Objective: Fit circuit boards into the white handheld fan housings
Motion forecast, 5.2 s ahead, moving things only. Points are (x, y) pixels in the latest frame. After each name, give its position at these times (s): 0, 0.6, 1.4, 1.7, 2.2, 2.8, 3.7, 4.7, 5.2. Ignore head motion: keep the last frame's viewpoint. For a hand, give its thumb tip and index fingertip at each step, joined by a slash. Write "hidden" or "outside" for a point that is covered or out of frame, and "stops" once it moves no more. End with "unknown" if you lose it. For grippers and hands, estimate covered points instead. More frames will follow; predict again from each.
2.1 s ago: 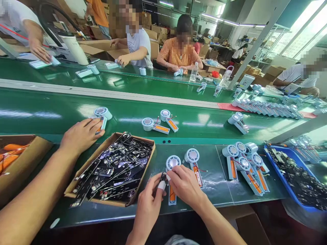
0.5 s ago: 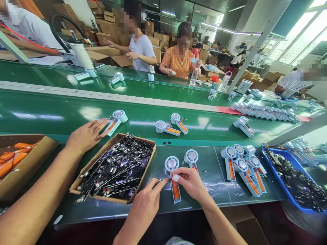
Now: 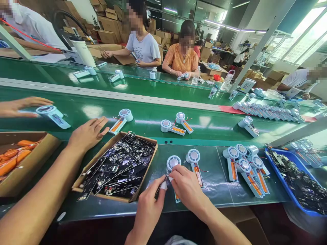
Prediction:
black circuit board: (167, 178) (167, 179) (175, 179) (189, 190) (190, 185) (179, 195) (185, 186) (181, 188) (181, 180)
left hand: (163, 185)/(168, 178) (163, 187)/(169, 178) (165, 186)/(172, 176) (170, 183)/(171, 176) (173, 182)/(174, 175) unknown
right hand: (174, 177)/(169, 181) (171, 177)/(167, 182) (172, 183)/(168, 181) (176, 181)/(175, 175) (183, 187)/(182, 178) (178, 202)/(183, 202) (183, 191)/(182, 180) (191, 195)/(186, 180) (188, 190)/(184, 172)

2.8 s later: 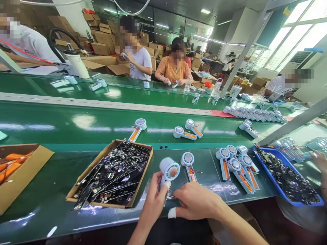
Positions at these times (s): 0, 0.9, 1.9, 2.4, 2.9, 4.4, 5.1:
white handheld fan housing: hidden (169, 177) (168, 177) (170, 174) (169, 172) (163, 166) (163, 166)
white handheld fan housing: (190, 167) (190, 167) (190, 167) (190, 167) (190, 167) (190, 167) (186, 184)
black circuit board: (175, 197) (180, 187) (176, 189) (176, 182) (172, 184) (155, 171) (155, 171)
black circuit board: hidden hidden hidden hidden hidden (113, 161) (171, 189)
right hand: (173, 204)/(179, 204) (178, 192)/(176, 182) (185, 196)/(180, 181) (183, 191)/(178, 174) (175, 197)/(170, 172) (203, 178)/(196, 171) (185, 181)/(183, 178)

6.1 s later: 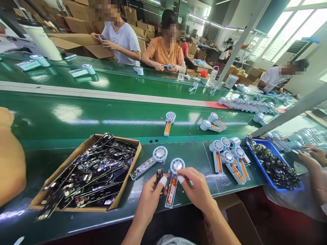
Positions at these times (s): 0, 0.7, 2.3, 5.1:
white handheld fan housing: (174, 180) (175, 179) (177, 169) (174, 176)
white handheld fan housing: (210, 127) (210, 127) hidden (204, 157)
black circuit board: (159, 177) (166, 181) hidden (163, 180)
left hand: (168, 176)/(169, 178) (169, 184)/(171, 184) (170, 184)/(173, 182) (164, 184)/(161, 175)
right hand: (180, 176)/(173, 174) (175, 178)/(168, 178) (177, 174)/(174, 171) (201, 178)/(196, 170)

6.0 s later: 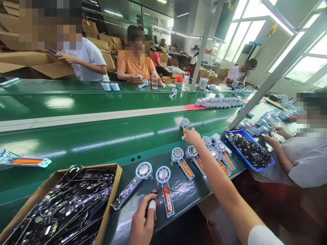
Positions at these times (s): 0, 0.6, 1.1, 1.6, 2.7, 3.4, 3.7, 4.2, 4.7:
white handheld fan housing: (185, 127) (170, 157) (177, 160) stops
black circuit board: (154, 198) (153, 197) (155, 197) (153, 197) (155, 192) (157, 195) (156, 195) (149, 200) (157, 193)
left hand: (154, 204)/(155, 198) (154, 206)/(155, 199) (153, 208)/(157, 205) (150, 208)/(157, 198) (155, 199)/(159, 203) (153, 206)/(158, 193) (151, 204)/(157, 194) (148, 204)/(151, 188) (146, 203)/(157, 189)
right hand: (182, 137)/(182, 134) (178, 168)/(171, 168) (169, 198)/(160, 198) (174, 194)/(167, 193) (161, 196)/(156, 201) (161, 189)/(161, 197) (160, 191)/(155, 193) (168, 196)/(159, 196) (164, 194)/(158, 197)

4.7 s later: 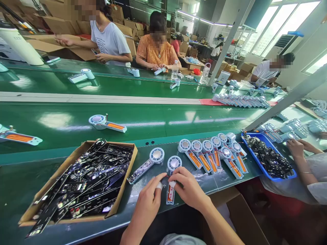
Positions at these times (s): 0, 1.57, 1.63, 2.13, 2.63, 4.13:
white handheld fan housing: (173, 177) (174, 176) (175, 177) (170, 177) (169, 173) (167, 169)
black circuit board: (167, 178) (184, 192) (188, 192) (188, 185) (175, 193) (169, 182)
left hand: (157, 185)/(167, 174) (166, 184)/(172, 175) (168, 180)/(171, 177) (172, 178)/(173, 172) (168, 178)/(168, 171) (166, 175)/(165, 167)
right hand: (173, 181)/(167, 182) (176, 178)/(175, 177) (177, 178)/(176, 178) (181, 183)/(179, 175) (176, 201)/(176, 198) (174, 191)/(168, 170)

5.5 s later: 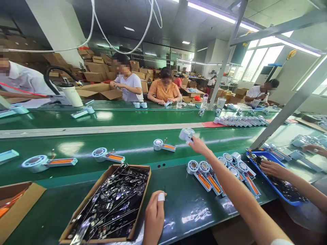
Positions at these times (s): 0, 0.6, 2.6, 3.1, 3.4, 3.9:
white handheld fan housing: (189, 137) (204, 140) stops
white handheld fan housing: (190, 135) (206, 137) stops
white handheld fan housing: (163, 146) (164, 144) (187, 182) stops
white handheld fan housing: (107, 156) (107, 156) (174, 188) (170, 200) (169, 198) (170, 196)
black circuit board: hidden hidden (152, 200) (157, 212) (159, 202) (156, 207)
left hand: (164, 193)/(166, 195) (164, 194)/(167, 194) (148, 194)/(152, 186) (163, 208)/(162, 202) (167, 196)/(166, 202) (166, 197)/(165, 206)
right hand: (187, 143)/(188, 141) (168, 149)/(168, 145) (181, 194)/(176, 197) (180, 200)/(177, 204) (172, 213)/(168, 213) (178, 208)/(170, 205)

